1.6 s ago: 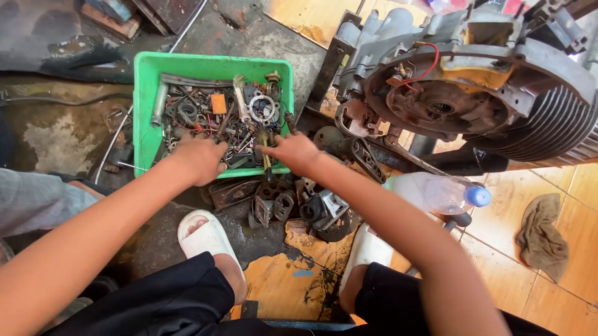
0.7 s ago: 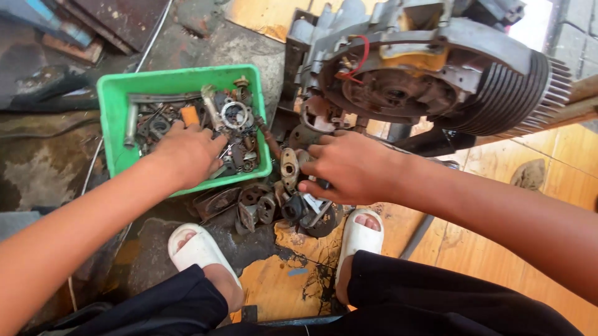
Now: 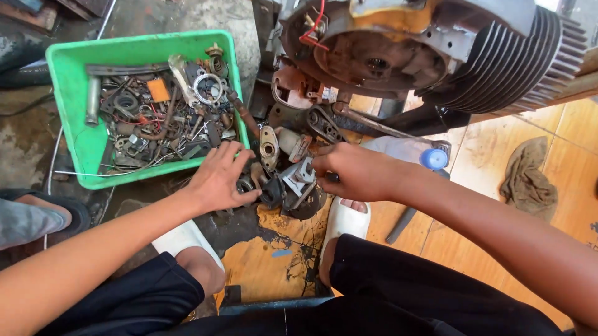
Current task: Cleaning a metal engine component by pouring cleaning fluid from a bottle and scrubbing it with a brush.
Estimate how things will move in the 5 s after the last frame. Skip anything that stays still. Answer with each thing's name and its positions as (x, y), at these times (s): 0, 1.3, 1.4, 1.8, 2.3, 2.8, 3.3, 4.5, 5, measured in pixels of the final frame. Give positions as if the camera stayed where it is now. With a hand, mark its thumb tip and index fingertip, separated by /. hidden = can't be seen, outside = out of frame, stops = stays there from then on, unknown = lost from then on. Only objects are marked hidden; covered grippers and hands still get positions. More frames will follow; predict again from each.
oval metal engine component: (246, 188) (229, 156) (235, 156) (227, 133) (259, 138) (245, 94) (249, 104) (273, 118) (236, 125)
plastic bottle with blue cap: (404, 154) (404, 154) (404, 154) (404, 154) (404, 154) (404, 154) (404, 154) (520, 151) (331, 177)
brush with black-tipped handle: (332, 177) (348, 174) (345, 175) (331, 181) (333, 166) (348, 181) (388, 218) (559, 220) (393, 181)
left hand: (257, 194)/(251, 157) (232, 143)/(238, 149) (238, 143)/(248, 148) (245, 117)/(243, 122) (273, 125)/(275, 140) (245, 60)/(269, 82) (234, 64)/(268, 77) (246, 88)/(283, 86) (205, 104)/(238, 91)
right hand: (323, 181)/(329, 182) (330, 169)/(322, 178) (326, 168)/(318, 177) (306, 164)/(320, 183) (321, 168)/(341, 182) (322, 184)/(330, 188) (378, 226)/(391, 226) (472, 209)/(484, 150) (333, 206)/(362, 191)

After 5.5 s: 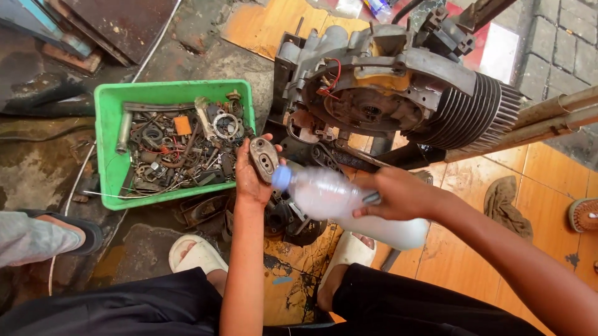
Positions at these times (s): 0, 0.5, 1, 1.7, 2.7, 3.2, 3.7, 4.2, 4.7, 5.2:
oval metal engine component: (264, 160) (269, 164) (271, 164) (275, 166) (285, 166) (281, 169) (281, 167) (284, 169) stops
plastic bottle with blue cap: (353, 205) (345, 181) (352, 219) (354, 217) (354, 210) (359, 222) (358, 219) (357, 211) (364, 213) (366, 218)
brush with black-tipped handle: (376, 197) (379, 182) (366, 209) (370, 205) (372, 199) (371, 209) (381, 206) (389, 200) (395, 196) (395, 197)
left hand: (248, 141)/(270, 136) (252, 146)/(273, 142) (253, 146)/(275, 142) (259, 150)/(278, 144) (271, 153)/(285, 142) (277, 156)/(285, 150) (271, 155)/(278, 143) (263, 154)/(289, 145) (273, 150)/(295, 143) (273, 157)/(296, 154)
right hand: (351, 224)/(365, 206) (343, 200)/(363, 188) (347, 227)/(360, 210) (350, 218)/(360, 209) (352, 211)/(363, 204) (355, 223)/(365, 216) (358, 221)/(366, 214) (360, 217)/(364, 208) (368, 216)/(365, 205) (371, 220)/(369, 211)

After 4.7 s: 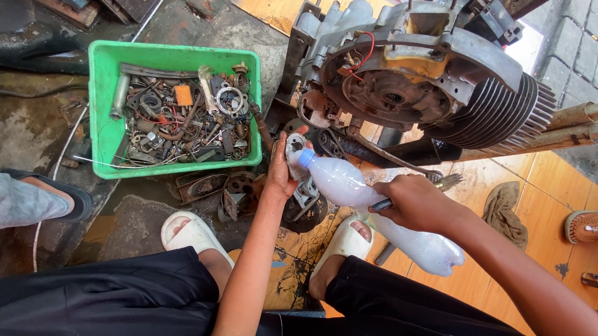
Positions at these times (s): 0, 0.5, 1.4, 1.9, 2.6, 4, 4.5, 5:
oval metal engine component: (296, 155) (295, 156) (291, 155) (291, 156) (287, 152) (321, 168) (325, 177) (322, 176)
plastic bottle with blue cap: (377, 209) (378, 214) (378, 206) (377, 205) (382, 191) (473, 179) stops
brush with black-tipped handle: (410, 194) (410, 195) (413, 192) (415, 195) (403, 217) (374, 200) (395, 178) (370, 211)
left hand: (284, 133)/(306, 127) (283, 140)/(307, 140) (272, 135)/(277, 128) (298, 145)/(299, 140) (290, 146)/(286, 124) (312, 138)/(336, 156) (330, 142)/(339, 151) (324, 155)/(337, 148)
right hand: (379, 212)/(377, 201) (382, 217)/(380, 207) (383, 211)/(378, 197) (380, 212)/(383, 201) (383, 205)/(390, 202) (367, 206)/(353, 203) (380, 180)/(379, 182) (358, 214)/(353, 216)

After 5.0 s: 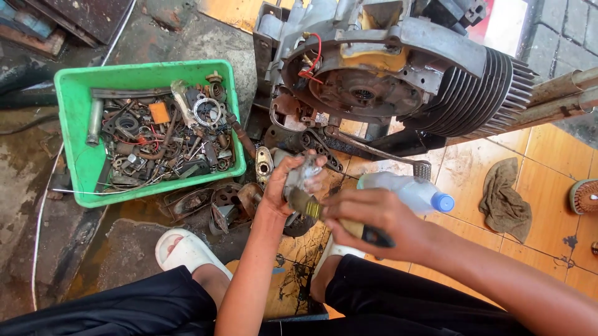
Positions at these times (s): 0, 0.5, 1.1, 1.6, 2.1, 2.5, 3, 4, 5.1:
brush with black-tipped handle: (340, 220) (351, 180) (345, 194) (346, 199) (339, 204) (350, 188) (336, 206) (346, 198) (352, 191)
left hand: (303, 159)/(315, 151) (294, 145)/(318, 135) (275, 141)/(315, 158) (294, 144)/(320, 148) (302, 145)/(321, 150) (288, 143)/(319, 149) (288, 147)/(311, 157) (294, 144)/(322, 148) (279, 144)/(308, 153)
right hand: (327, 224)/(324, 227) (339, 186)/(333, 182) (337, 198)/(329, 197) (334, 201)/(323, 199) (322, 207)/(323, 207) (339, 192)/(329, 186) (323, 208)/(312, 209) (338, 206)/(328, 206) (344, 202)/(332, 202)

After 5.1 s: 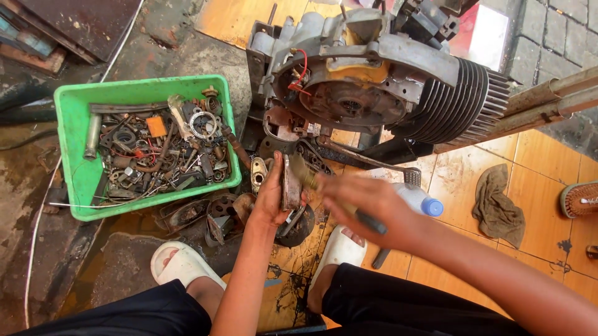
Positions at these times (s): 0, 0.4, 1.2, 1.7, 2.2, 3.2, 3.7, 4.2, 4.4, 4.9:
oval metal engine component: (291, 182) (293, 184) (290, 181) (286, 182) (280, 171) (290, 186) (287, 181) stops
brush with black-tipped handle: (336, 195) (330, 222) (335, 207) (323, 213) (336, 206) (344, 190) (339, 211) (332, 220) (346, 187) (329, 221)
left hand: (270, 154)/(298, 163) (279, 156)/(303, 163) (294, 168)/(294, 157) (278, 161)/(284, 156) (268, 152)/(290, 136) (283, 156)/(312, 162) (277, 154)/(307, 153) (275, 153)/(304, 149) (275, 154)/(307, 152) (271, 153)/(302, 152)
right hand: (329, 207)/(318, 207) (322, 225)/(316, 230) (323, 211)/(309, 212) (319, 220)/(316, 222) (322, 206)/(313, 207) (332, 191)/(321, 185) (326, 211)/(312, 210) (319, 223)/(305, 228) (336, 183)/(322, 179) (319, 225)/(304, 222)

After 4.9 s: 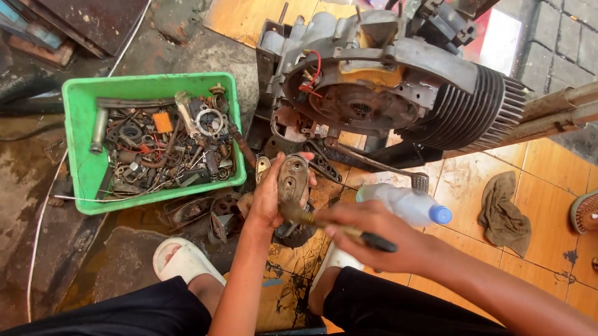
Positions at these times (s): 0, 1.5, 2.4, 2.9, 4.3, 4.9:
brush with black-tipped handle: (338, 228) (352, 214) (338, 209) (339, 214) (341, 198) (336, 213)
left hand: (281, 154)/(312, 155) (282, 152)/(313, 163) (287, 154)/(299, 142) (284, 157)/(310, 156) (283, 156)/(302, 158) (282, 157)/(307, 156)
right hand: (328, 231)/(312, 227) (338, 214)/(316, 200) (335, 213)/(318, 207) (327, 212)/(311, 204) (333, 202)/(320, 190) (327, 218)/(314, 218)

